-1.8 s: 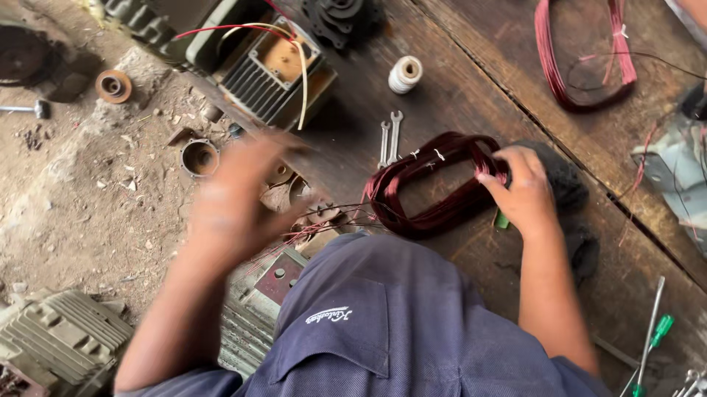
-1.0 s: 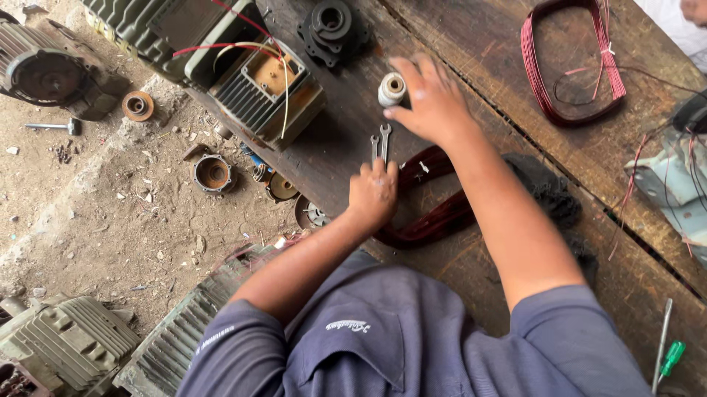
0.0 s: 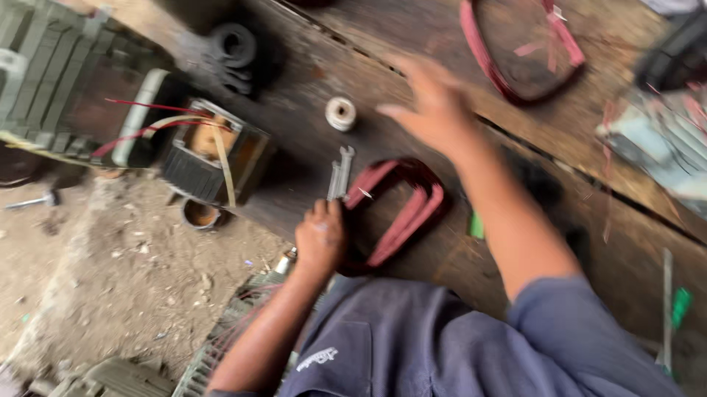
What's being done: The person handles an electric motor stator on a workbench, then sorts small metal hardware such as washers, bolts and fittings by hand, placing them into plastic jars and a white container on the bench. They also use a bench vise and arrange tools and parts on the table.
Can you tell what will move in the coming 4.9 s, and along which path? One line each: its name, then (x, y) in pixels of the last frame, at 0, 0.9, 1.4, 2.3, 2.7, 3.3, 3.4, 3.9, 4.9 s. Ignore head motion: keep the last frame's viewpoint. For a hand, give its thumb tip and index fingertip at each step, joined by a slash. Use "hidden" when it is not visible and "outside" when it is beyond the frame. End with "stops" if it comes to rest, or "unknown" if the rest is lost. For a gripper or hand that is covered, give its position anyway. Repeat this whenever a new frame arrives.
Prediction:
small open-end spanner: (345, 172) (330, 155) stops
dark work rag: (530, 182) (463, 107) (252, 62) (252, 62) (252, 62) (252, 62) (252, 62) (252, 62) hidden
dark grey work rag: (574, 240) (574, 240) (536, 225) (488, 205) (269, 9) (227, 35) (227, 35) (227, 35) hidden
curved green plastic piece: (476, 225) (476, 225) (476, 225) (476, 225) (476, 225) (476, 225) (476, 225) (477, 264) (492, 274)
left hand: (335, 216)/(334, 208) (356, 192)/(322, 160) (358, 191)/(320, 161) (355, 198)/(316, 163) (360, 199)/(313, 161) (353, 201)/(315, 166) (348, 196)/(312, 162) (416, 263)/(422, 220) (577, 324)/(588, 311)
right hand: (382, 112)/(390, 57) (464, 121)/(476, 84) (303, 102)/(289, 30) (512, 247)/(532, 235) (254, 85)/(230, 23) (475, 237)/(485, 216) (465, 243)/(480, 219) (451, 275)/(456, 267) outside

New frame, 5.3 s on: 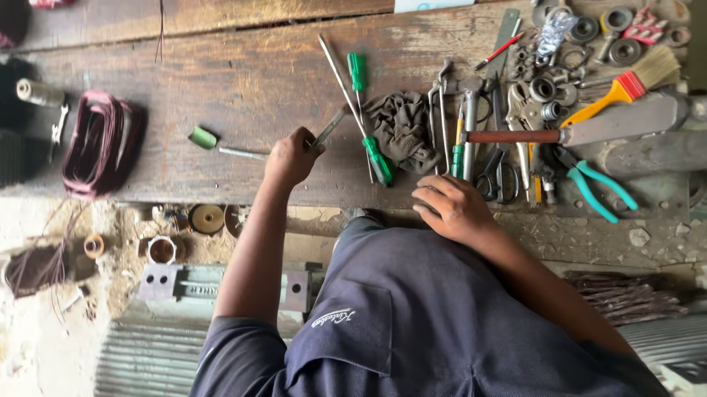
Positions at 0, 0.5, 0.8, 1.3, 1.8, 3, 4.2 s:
short steel chisel: (243, 153) (243, 153) (243, 153) (256, 149) (336, 139) (330, 140) (330, 140)
large green-handled screwdriver: (356, 112) (345, 112) (347, 121) (345, 120) (350, 120) (337, 121) (341, 136)
thin green-handled screwdriver: (361, 110) (361, 110) (361, 110) (361, 110) (361, 110) (361, 111) (363, 127)
crumpled grey-brown rag: (400, 130) (400, 130) (400, 130) (400, 130) (400, 130) (400, 130) (302, 188)
left hand: (329, 142)/(315, 136) (339, 119)/(323, 112) (321, 129)/(308, 112) (253, 155)/(246, 146) (346, 137)/(334, 127) (349, 194)/(347, 175) (293, 199)/(286, 170)
right hand: (416, 207)/(416, 194) (357, 190)/(344, 157) (365, 210)/(354, 181) (358, 205)/(350, 172) (354, 205)/(355, 179) (376, 176)/(372, 168) (382, 243)/(396, 187)

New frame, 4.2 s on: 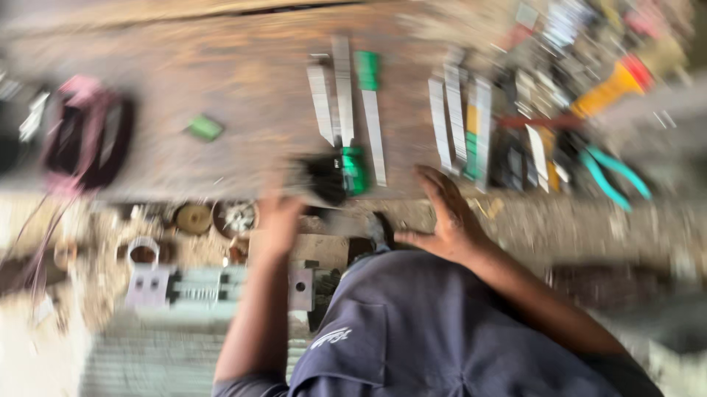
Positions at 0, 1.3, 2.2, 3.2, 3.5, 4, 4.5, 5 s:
short ring spanner: (440, 124) (440, 124) (440, 124) (403, 129) (393, 129) (382, 144) (376, 143) (376, 143)
medium ring spanner: (455, 108) (455, 108) (455, 108) (433, 96) (425, 104) (406, 114) (396, 105) (396, 105)
yellow and green screwdriver: (472, 132) (472, 132) (472, 132) hidden hidden (419, 124) (409, 130) (409, 130)
steel hammer: (483, 127) (483, 127) (483, 127) (461, 107) (453, 109) (436, 112) (422, 112) (422, 112)
teal-handled cutting pliers: (605, 171) (605, 171) (605, 171) (605, 171) (605, 171) (607, 159) (613, 159) (619, 159)
left hand: (304, 191)/(297, 160) (189, 142)/(181, 149) (250, 155)/(234, 148) (471, 140)/(449, 106) (456, 144)/(433, 109) (432, 138)/(418, 109) (498, 187)/(495, 152) (518, 203)/(512, 170)
right hand: (402, 233)/(417, 174) outside (423, 228)/(419, 210) (576, 247)/(578, 231) (553, 216)/(562, 180) (557, 151)/(575, 139) (582, 161)/(584, 138) (523, 187)/(548, 150)

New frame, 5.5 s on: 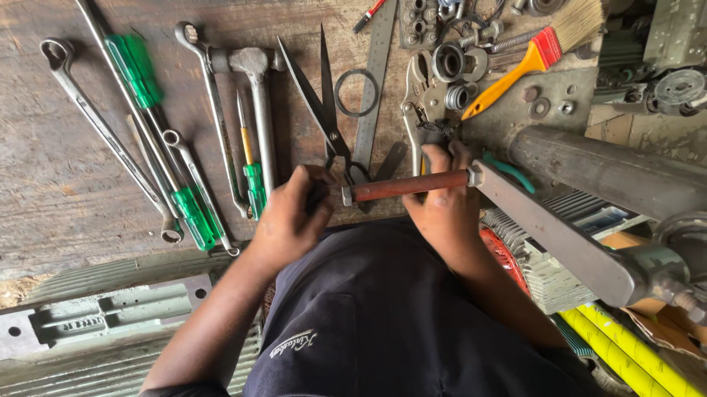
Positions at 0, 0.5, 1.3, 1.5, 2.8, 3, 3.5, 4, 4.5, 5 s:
black-handled scissors: (335, 138) (344, 131) (347, 147) stops
steel locking pliers: (420, 112) (413, 148) (394, 119) stops
crumpled silvery wrapper: outside outside outside outside (535, 29) (495, 50) outside outside stops
winder crank with red-brown handle: (473, 178) (473, 178) (473, 178) (473, 178) (473, 178) (473, 178) (473, 178) (473, 178) (429, 158) (366, 162)
left hand: (330, 201)/(325, 181) (357, 198)/(338, 140) (323, 173)/(330, 153) (319, 110)/(313, 81) (419, 70)/outside (407, 64)/outside (385, 74)/(386, 18) (332, 124)/(320, 90) (464, 257)/(434, 253) (579, 243)/(575, 244)
right hand: (409, 186)/(430, 147) (426, 214)/(436, 173) (417, 183)/(427, 160) (412, 186)/(426, 160) (527, 6)/outside (480, 42)/(493, 25) outside (483, 211)/(491, 188) (660, 141)/(670, 120) (627, 132)/(633, 128)

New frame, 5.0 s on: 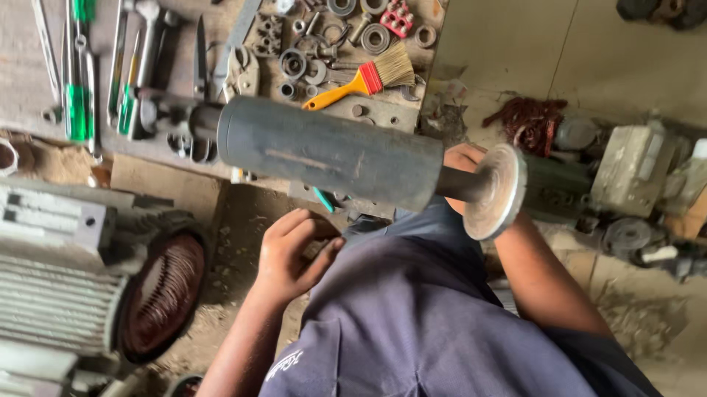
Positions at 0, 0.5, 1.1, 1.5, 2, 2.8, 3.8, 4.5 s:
yellow and red paintbrush: (365, 81) (365, 81) (366, 56) (382, 30) (351, 108) stops
small steel bolt: hidden hidden hidden hidden (326, 43) (326, 43) (325, 45) (356, 57)
left hand: (339, 239)/(331, 236) (421, 163)/(415, 164) (399, 130)/(393, 142) (402, 133)/(397, 145) (411, 131)/(398, 136) stops
right hand: (438, 180)/(433, 172) (460, 92)/(460, 80) (381, 55)/(368, 38) (405, 24)/(397, 13) (400, 98)/(377, 95) (412, 71)/(397, 67) (340, 41)/(321, 39) (383, 67)/(372, 59)

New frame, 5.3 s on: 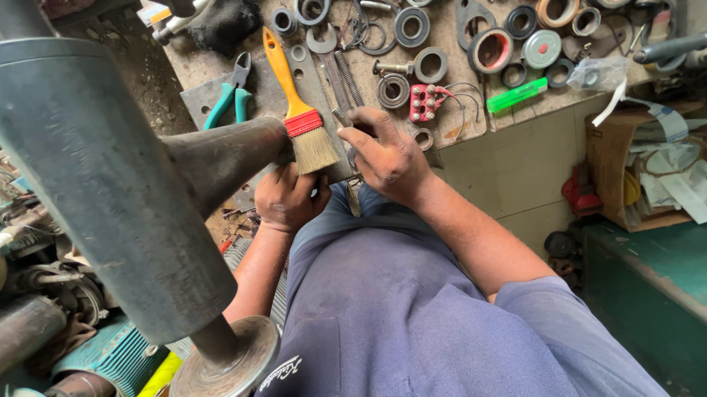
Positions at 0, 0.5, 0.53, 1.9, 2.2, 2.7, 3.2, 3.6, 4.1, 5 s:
small steel bolt: (341, 119) (345, 148) (348, 146) (352, 62) (352, 62) (352, 62) (352, 62) (352, 62) (352, 62) hidden
red terminal block with wires: (425, 103) (425, 103) (425, 103) (436, 106) (453, 106) (421, 97) stops
small rusty metal ring: (422, 139) (422, 139) (422, 139) (422, 139) (422, 139) (422, 139) (422, 139) (422, 139) (421, 143) (399, 129)
right hand: (361, 147)/(343, 128) (361, 159)/(343, 147) (364, 155)/(346, 144) (445, 114)/(454, 103) (469, 110)/(474, 102) (423, 129)/(428, 105) (403, 158)/(405, 138) (408, 152)/(410, 135) (434, 140)/(431, 133) (407, 123)/(446, 79)

